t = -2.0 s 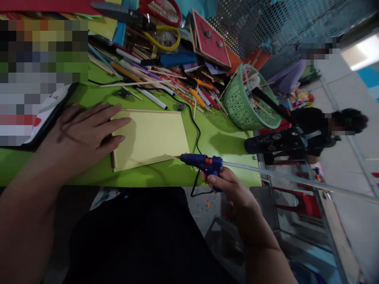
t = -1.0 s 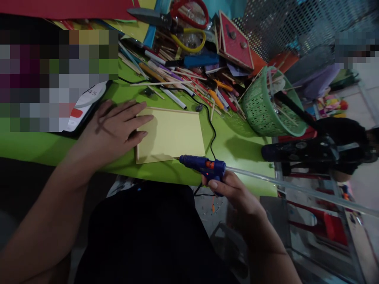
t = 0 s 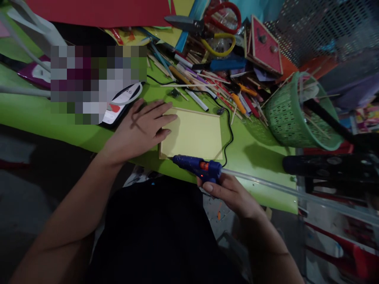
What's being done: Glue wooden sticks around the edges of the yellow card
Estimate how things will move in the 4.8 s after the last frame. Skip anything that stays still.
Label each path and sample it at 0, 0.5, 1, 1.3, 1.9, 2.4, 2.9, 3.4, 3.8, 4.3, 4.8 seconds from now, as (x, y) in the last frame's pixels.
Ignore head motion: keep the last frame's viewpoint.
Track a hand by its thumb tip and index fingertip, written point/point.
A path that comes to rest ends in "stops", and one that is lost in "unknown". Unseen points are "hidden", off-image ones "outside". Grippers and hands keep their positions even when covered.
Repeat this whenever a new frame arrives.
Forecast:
yellow card with stick border: (191, 135) (191, 135) (191, 135) (191, 135) (180, 145) (182, 140) (193, 145) (191, 144) stops
blue hot glue gun: (203, 169) (198, 168) (224, 169) (292, 159) (285, 148) (270, 149) (283, 148) stops
long thin wooden stick: (187, 85) (187, 85) (187, 85) (187, 85) (187, 85) (187, 85) (187, 85) (183, 82) (185, 81) (198, 108) (195, 117)
left hand: (167, 128)/(177, 120) (166, 127)/(175, 119) (166, 127)/(174, 119) (166, 126)/(174, 116) (148, 133)/(153, 124) (156, 160)/(155, 152) (171, 133)/(179, 128) (166, 155)/(175, 143) (175, 166)/(183, 153) (166, 133)/(168, 121) (159, 126)/(162, 117)
right hand: (201, 185)/(195, 182) (196, 184)/(189, 180) (223, 184)/(213, 186) (290, 167)/(263, 164) (284, 144)/(261, 152) (269, 150)/(263, 159) (277, 126)/(266, 125) (205, 84)/(196, 85) (205, 77)/(197, 79) (213, 111)/(206, 116) (206, 119)/(202, 124)

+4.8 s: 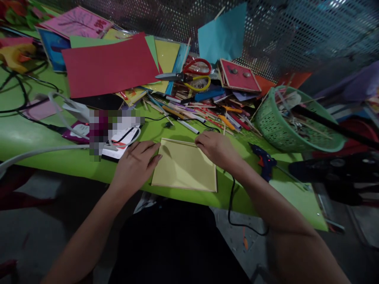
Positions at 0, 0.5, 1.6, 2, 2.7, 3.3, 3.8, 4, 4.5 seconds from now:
long thin wooden stick: (186, 143) (189, 143) (194, 142) (188, 143) (188, 141) (189, 138) (194, 136) (193, 135) (196, 133)
left hand: (158, 154)/(161, 146) (160, 152)/(164, 140) (162, 150)/(165, 140) (175, 167)/(180, 156) (182, 174)/(188, 163) stops
right hand: (198, 142)/(196, 145) (198, 142)/(196, 145) (224, 145)/(220, 147) (212, 147)/(211, 149) (213, 142)/(213, 144) (215, 136)/(214, 137) (221, 132)/(221, 133) (220, 130)/(221, 132) (225, 130)/(226, 133)

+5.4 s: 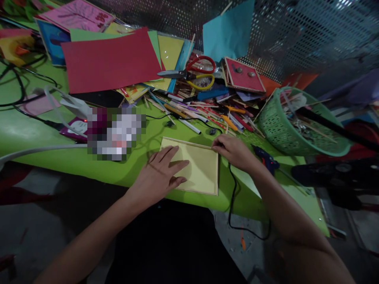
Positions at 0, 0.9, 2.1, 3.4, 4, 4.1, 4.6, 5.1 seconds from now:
left hand: (182, 176)/(186, 163) (181, 173)/(185, 162) (168, 150)/(172, 137) (164, 146)/(166, 137) (166, 148)/(168, 140) (166, 148)/(168, 139) (165, 148)/(170, 136) (165, 150)/(174, 134)
right hand: (213, 147)/(214, 149) (219, 142)/(217, 144) (215, 159)/(210, 149) (216, 157)/(209, 147) (205, 159)/(199, 147) (205, 158)/(199, 147) (224, 151)/(216, 147) (221, 153)/(213, 150)

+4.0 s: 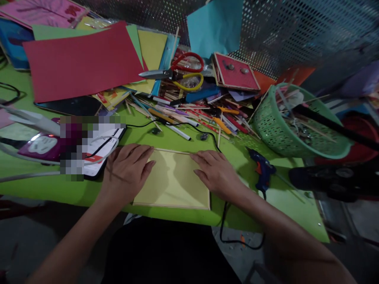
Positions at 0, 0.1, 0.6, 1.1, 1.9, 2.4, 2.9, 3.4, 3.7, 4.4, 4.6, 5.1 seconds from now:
long thin wooden stick: (175, 152) (175, 152) (180, 152) (180, 151) (179, 151) (180, 153) (168, 153) (157, 172) stops
left hand: (151, 161)/(153, 150) (150, 161)/(153, 150) (149, 161)/(155, 147) (150, 163)/(158, 144) (151, 162)/(154, 149) (149, 159)/(153, 148) (142, 167)/(139, 168) (150, 182)/(152, 175) (160, 165)/(167, 154) (166, 154)/(169, 144) (168, 152)/(171, 142) (169, 152)/(171, 142)
right hand: (195, 168)/(189, 155) (196, 168)/(189, 155) (216, 160)/(207, 155) (213, 162)/(205, 158) (205, 166)/(198, 156) (202, 185)/(199, 178) (207, 187)/(202, 188) (213, 165)/(206, 166) (213, 166)/(206, 165) (212, 166)/(206, 165) (213, 166)/(207, 165) (217, 162)/(210, 160)

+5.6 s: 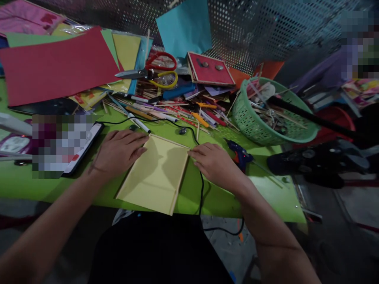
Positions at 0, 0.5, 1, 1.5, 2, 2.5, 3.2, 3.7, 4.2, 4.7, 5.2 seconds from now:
right hand: (195, 161)/(188, 155) (195, 161)/(186, 150) (193, 162)/(184, 151) (194, 162)/(185, 151) (176, 171)/(170, 167) (141, 177)/(145, 176) (143, 174)/(147, 176) (142, 182)/(146, 185) (134, 192)/(140, 193) (139, 188)/(142, 191) (139, 199)/(139, 204)

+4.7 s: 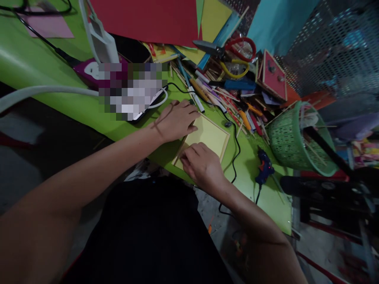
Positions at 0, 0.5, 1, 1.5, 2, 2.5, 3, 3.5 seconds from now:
long thin wooden stick: (185, 140) (185, 140) (185, 140) (185, 140) (184, 139) (181, 139) (178, 142) (184, 160)
left hand: (194, 126)/(198, 118) (194, 126)/(198, 118) (194, 125)/(198, 117) (194, 125)/(198, 118) (194, 125)/(198, 117) (197, 119)/(202, 114) (205, 117)/(204, 120) (177, 123)/(177, 125)
right hand: (184, 157)/(184, 160) (186, 166)/(184, 170) (183, 159)/(185, 161) (184, 155)/(185, 160) (197, 170)/(195, 175) (252, 205)/(250, 203) (280, 220)/(279, 221) (264, 201)/(257, 204)

